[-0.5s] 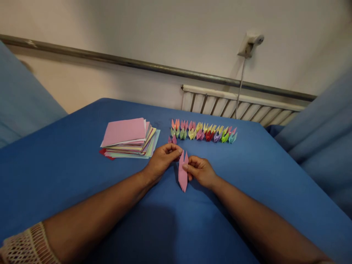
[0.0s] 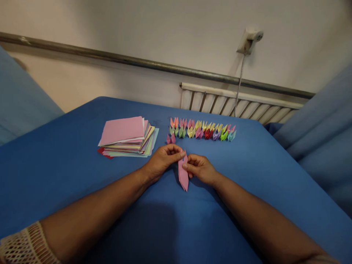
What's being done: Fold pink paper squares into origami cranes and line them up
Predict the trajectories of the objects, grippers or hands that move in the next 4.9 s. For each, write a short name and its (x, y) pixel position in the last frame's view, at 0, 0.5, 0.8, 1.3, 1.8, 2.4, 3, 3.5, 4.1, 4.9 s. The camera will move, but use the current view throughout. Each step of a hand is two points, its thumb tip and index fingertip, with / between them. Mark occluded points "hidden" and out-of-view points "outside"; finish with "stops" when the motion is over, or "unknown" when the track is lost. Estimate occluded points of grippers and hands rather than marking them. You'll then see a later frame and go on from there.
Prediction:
pink paper origami crane: (183, 171) (183, 171) (183, 170) (182, 171) (184, 164) (186, 158) (186, 158) (185, 159) (183, 166) (185, 158)
left hand: (186, 154)/(183, 155) (185, 151)/(180, 156) (188, 157)/(184, 156) (181, 145)/(183, 155) (186, 152)/(184, 157) (187, 157)/(182, 158) (186, 155)/(183, 159) (186, 155)/(183, 158) (184, 151)/(182, 153) (185, 155)/(179, 154)
right hand: (182, 166)/(185, 167) (182, 166)/(185, 168) (182, 164)/(185, 168) (182, 166)/(184, 170) (185, 157)/(188, 163) (186, 155)/(190, 160) (187, 155)/(190, 160) (186, 155)/(189, 161) (182, 162)/(188, 166) (187, 155)/(191, 156)

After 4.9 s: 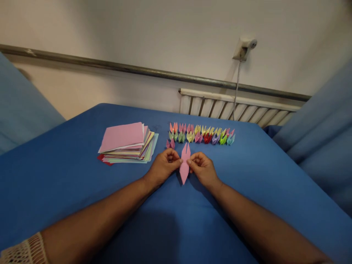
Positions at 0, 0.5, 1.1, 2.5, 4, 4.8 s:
pink paper origami crane: (185, 164) (186, 163) (185, 164) (186, 163) (185, 154) (186, 160)
left hand: (185, 160)/(179, 160) (185, 161)/(185, 159) (185, 159)/(182, 162) (187, 163)/(185, 163) (185, 161)/(185, 162) (187, 161)/(183, 166)
right hand: (187, 160)/(191, 161) (189, 160)/(187, 158) (188, 161)/(191, 161) (188, 159)/(191, 163) (187, 163)/(189, 161) (187, 162)/(190, 168)

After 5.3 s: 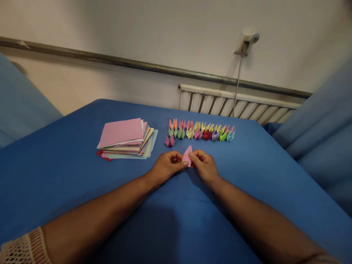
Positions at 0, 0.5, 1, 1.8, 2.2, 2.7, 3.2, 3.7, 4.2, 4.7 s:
left hand: (190, 163)/(184, 163) (189, 160)/(183, 162) (185, 159)/(185, 159) (190, 159)/(189, 155) (191, 159)/(188, 157) (189, 161)/(185, 155) (189, 159)/(184, 158) stops
right hand: (190, 153)/(191, 162) (189, 155)/(190, 164) (185, 160)/(188, 162) (192, 155)/(192, 157) (192, 156)/(192, 158) (189, 157)/(189, 159) (186, 162)/(188, 160) (185, 161)/(188, 159) stops

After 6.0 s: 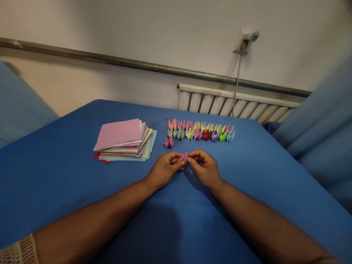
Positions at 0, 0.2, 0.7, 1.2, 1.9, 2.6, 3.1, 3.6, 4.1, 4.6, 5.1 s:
pink paper origami crane: (184, 158) (183, 158) (185, 160) (183, 157) (184, 156) (185, 158) (184, 157) (184, 160) (185, 164) (187, 167) (188, 170)
left hand: (189, 162)/(188, 160) (188, 163)/(187, 160) (189, 162)/(187, 161) (183, 159)/(185, 159) (182, 160)/(185, 159) (182, 161)/(186, 159) (183, 160)/(184, 161) (186, 163)/(187, 165) (189, 166)/(186, 175) (191, 169)/(190, 174) (195, 173)/(191, 174)
right hand: (188, 159)/(188, 158) (188, 160)/(186, 160) (190, 156)/(192, 158) (193, 158)/(195, 151) (191, 160)/(189, 155) (188, 160)/(189, 160) (189, 159)/(188, 156) (187, 161)/(186, 159) (188, 161)/(189, 163) stops

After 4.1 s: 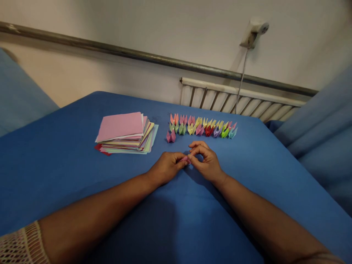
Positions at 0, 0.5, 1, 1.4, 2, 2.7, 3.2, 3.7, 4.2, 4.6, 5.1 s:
pink paper origami crane: (186, 158) (188, 161) (189, 165) (187, 163) (187, 159) (181, 152) (180, 150) (181, 152) stops
left hand: (190, 161)/(186, 169) (192, 164)/(190, 169) (196, 167)/(192, 169) (195, 163)/(190, 166) (192, 161)/(191, 160) (187, 152)/(184, 154) (185, 152)/(184, 151) (186, 154)/(187, 153) (186, 154)/(188, 155) (189, 154)/(187, 155) (188, 152)/(186, 155)
right hand: (190, 156)/(190, 158) (188, 160)/(188, 161) (190, 152)/(189, 159) (187, 155)/(188, 158) (203, 143)/(190, 149) (184, 149)/(186, 151) (186, 148)/(187, 150) (190, 146)/(188, 149) (186, 150)/(187, 148) (187, 154)/(188, 146) (188, 154)/(186, 152)

